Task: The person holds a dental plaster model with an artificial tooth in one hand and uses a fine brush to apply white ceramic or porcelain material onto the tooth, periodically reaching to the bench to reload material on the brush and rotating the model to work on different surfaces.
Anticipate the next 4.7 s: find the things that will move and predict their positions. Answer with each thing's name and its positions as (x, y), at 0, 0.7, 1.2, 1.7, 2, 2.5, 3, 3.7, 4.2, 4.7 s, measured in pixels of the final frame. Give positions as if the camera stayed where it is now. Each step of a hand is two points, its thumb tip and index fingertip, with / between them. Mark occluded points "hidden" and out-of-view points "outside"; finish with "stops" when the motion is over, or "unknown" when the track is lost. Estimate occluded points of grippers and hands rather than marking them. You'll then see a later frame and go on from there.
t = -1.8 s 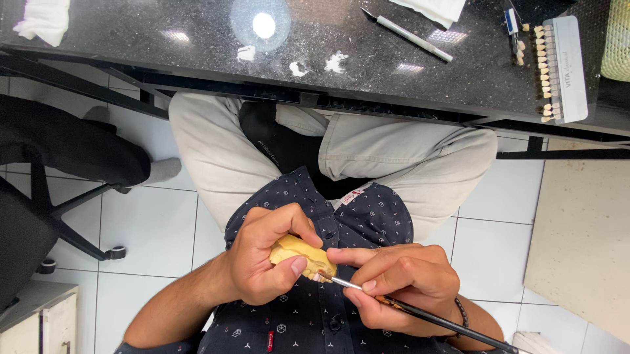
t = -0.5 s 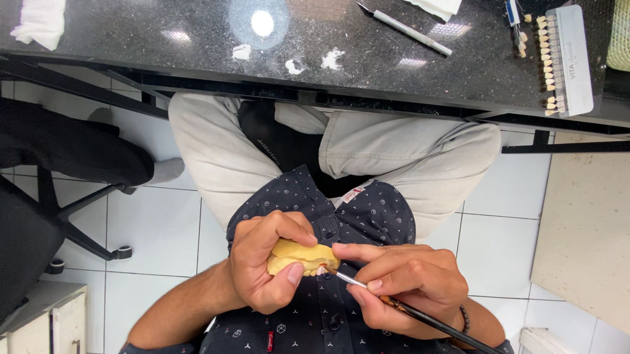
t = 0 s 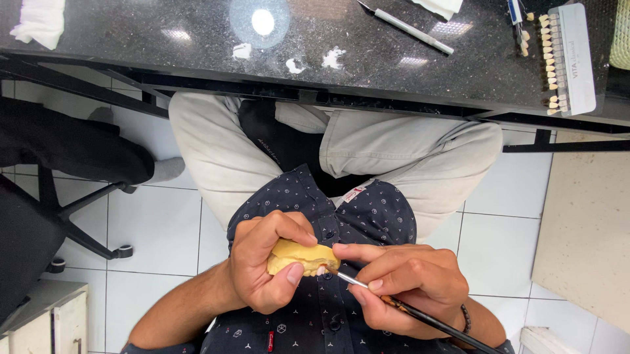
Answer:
yellow dental plaster model: (303, 259) (304, 261) (304, 264) (317, 251) (317, 251) (317, 251) (319, 251) (317, 254) (304, 253) (316, 211)
fine black-handled brush: (433, 323) (431, 326) (429, 329) (436, 319) (429, 323) (428, 324) (431, 324) (434, 321) (439, 318) (451, 276)
left hand: (297, 261)/(307, 238) (298, 266)/(307, 239) (296, 269)/(304, 242) (319, 273)/(306, 241) (320, 275)/(308, 240) (321, 276)/(309, 241) (321, 276)/(310, 240) (317, 274)/(308, 239) (299, 252)/(305, 234) (307, 211)/(310, 189)
right hand: (355, 284)/(376, 284) (354, 286)/(377, 286) (358, 290)/(380, 289) (369, 277)/(391, 275) (365, 281)/(388, 278) (364, 283)/(390, 279) (365, 285)/(393, 280) (371, 281)/(395, 277) (353, 285)/(366, 278) (375, 231)/(392, 225)

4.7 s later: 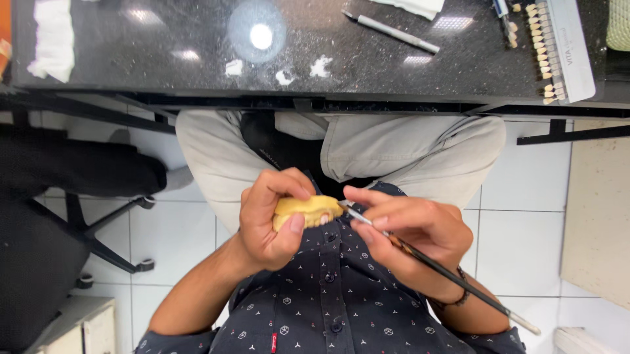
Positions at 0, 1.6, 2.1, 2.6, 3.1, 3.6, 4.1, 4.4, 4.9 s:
yellow dental plaster model: (307, 211) (272, 179) (236, 149) (222, 143) (232, 150) (254, 188) (260, 212) (259, 220) (269, 230)
fine black-handled brush: (439, 267) outside outside outside (429, 9) (388, 224) (388, 274) (413, 252) (402, 283)
left hand: (298, 212)/(300, 191) (253, 180)/(255, 158) (219, 151)/(221, 133) (203, 146)/(207, 127) (213, 151)/(217, 132) (245, 201)/(238, 169) (258, 225)/(250, 189) (257, 232)/(258, 197) (261, 227)/(267, 227)
right hand: (364, 227)/(378, 220) outside unknown

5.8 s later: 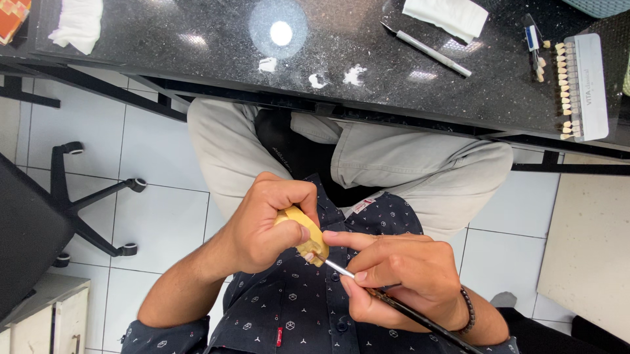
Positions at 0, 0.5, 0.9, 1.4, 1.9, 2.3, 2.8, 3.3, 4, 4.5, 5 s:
left hand: (299, 230)/(299, 228) (297, 229)/(299, 229) (296, 229)/(299, 230) (288, 234)/(294, 219) (289, 237)/(296, 220) (291, 238)/(296, 221) (287, 247)/(293, 213) (293, 250)/(298, 218) stops
right hand: (344, 274)/(362, 276) (345, 275)/(365, 279) (341, 275)/(363, 278) (352, 270)/(371, 269) (345, 270)/(367, 271) (347, 272)/(369, 274) (355, 276)/(377, 269) (356, 273)/(377, 266) (360, 271)/(382, 269) (348, 277)/(373, 270) (354, 280)/(381, 273)

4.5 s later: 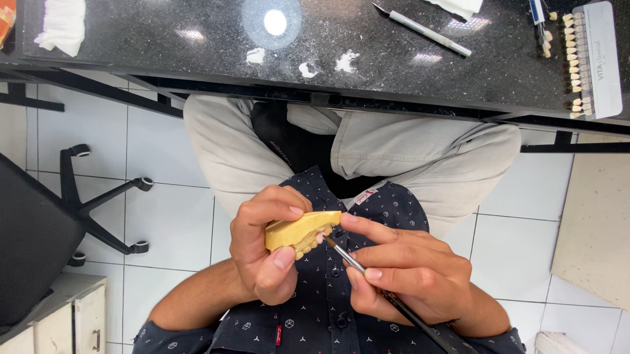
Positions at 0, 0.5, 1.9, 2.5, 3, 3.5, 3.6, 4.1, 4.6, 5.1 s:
yellow dental plaster model: (300, 232) (302, 233) (300, 240) (305, 241) (309, 229) (308, 229) (307, 229) (311, 200) (310, 201) (316, 227)
fine black-handled brush: (411, 315) (420, 318) (425, 314) (415, 323) (418, 320) (415, 318) (415, 318) (480, 260) (465, 258) (447, 298)
left hand: (288, 248)/(291, 211) (288, 246)/(293, 210) (285, 254)/(293, 218) (290, 256)/(295, 219) (289, 237)/(297, 209) (288, 238)/(295, 210) (288, 236)/(296, 208) (277, 175)/(322, 162) (276, 179)/(324, 163) (309, 254)/(319, 191)
right hand: (346, 271)/(371, 263) (352, 275)/(379, 266) (355, 270)/(377, 267) (352, 285)/(380, 275) (355, 277)/(382, 269) (352, 276)/(378, 266) (355, 276)/(382, 267) (424, 209)/(443, 213) (404, 213)/(415, 210) (386, 252)/(395, 247)

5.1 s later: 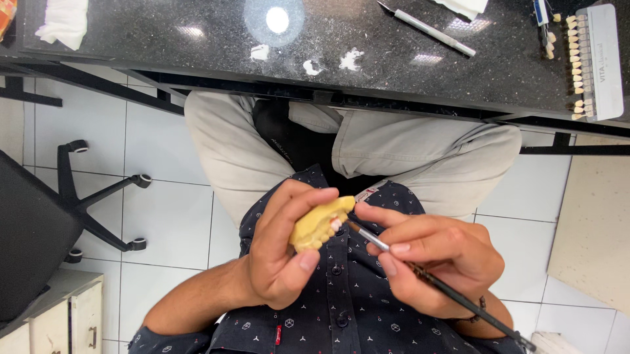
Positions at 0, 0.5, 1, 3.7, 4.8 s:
yellow dental plaster model: (320, 222) (325, 241) (298, 213) (249, 181) (315, 233)
fine black-handled brush: (449, 292) (446, 312) (512, 176) outside (464, 290)
left hand: (313, 249)/(323, 187) (317, 268)/(333, 213) (288, 234)/(304, 181) (217, 179)/(255, 153) (312, 264)/(322, 199)
right hand: (389, 247)/(398, 242) (386, 269)/(398, 264) (434, 130)/(438, 129) outside (385, 257)/(403, 249)

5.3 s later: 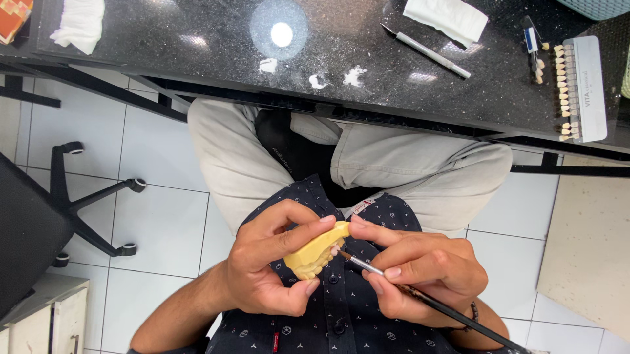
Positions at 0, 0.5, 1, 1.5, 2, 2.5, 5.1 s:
yellow dental plaster model: (315, 250) (318, 251) (313, 251) (313, 251) (315, 252) (307, 254) (273, 187)
fine black-handled brush: (445, 310) (436, 317) (444, 309) (440, 311) (441, 312) (473, 318) (545, 7)
left hand: (308, 282)/(328, 219) (305, 281)/(330, 218) (300, 276)/(329, 223) (300, 276)/(329, 223) (302, 278)/(332, 225) (283, 278)/(326, 233) (300, 213)/(258, 148)
right hand: (373, 274)/(392, 267) (376, 275)/(394, 274) (369, 269)/(388, 270) (368, 267)/(388, 272) (369, 268)/(390, 273) (397, 290)/(416, 288) (476, 1)/outside

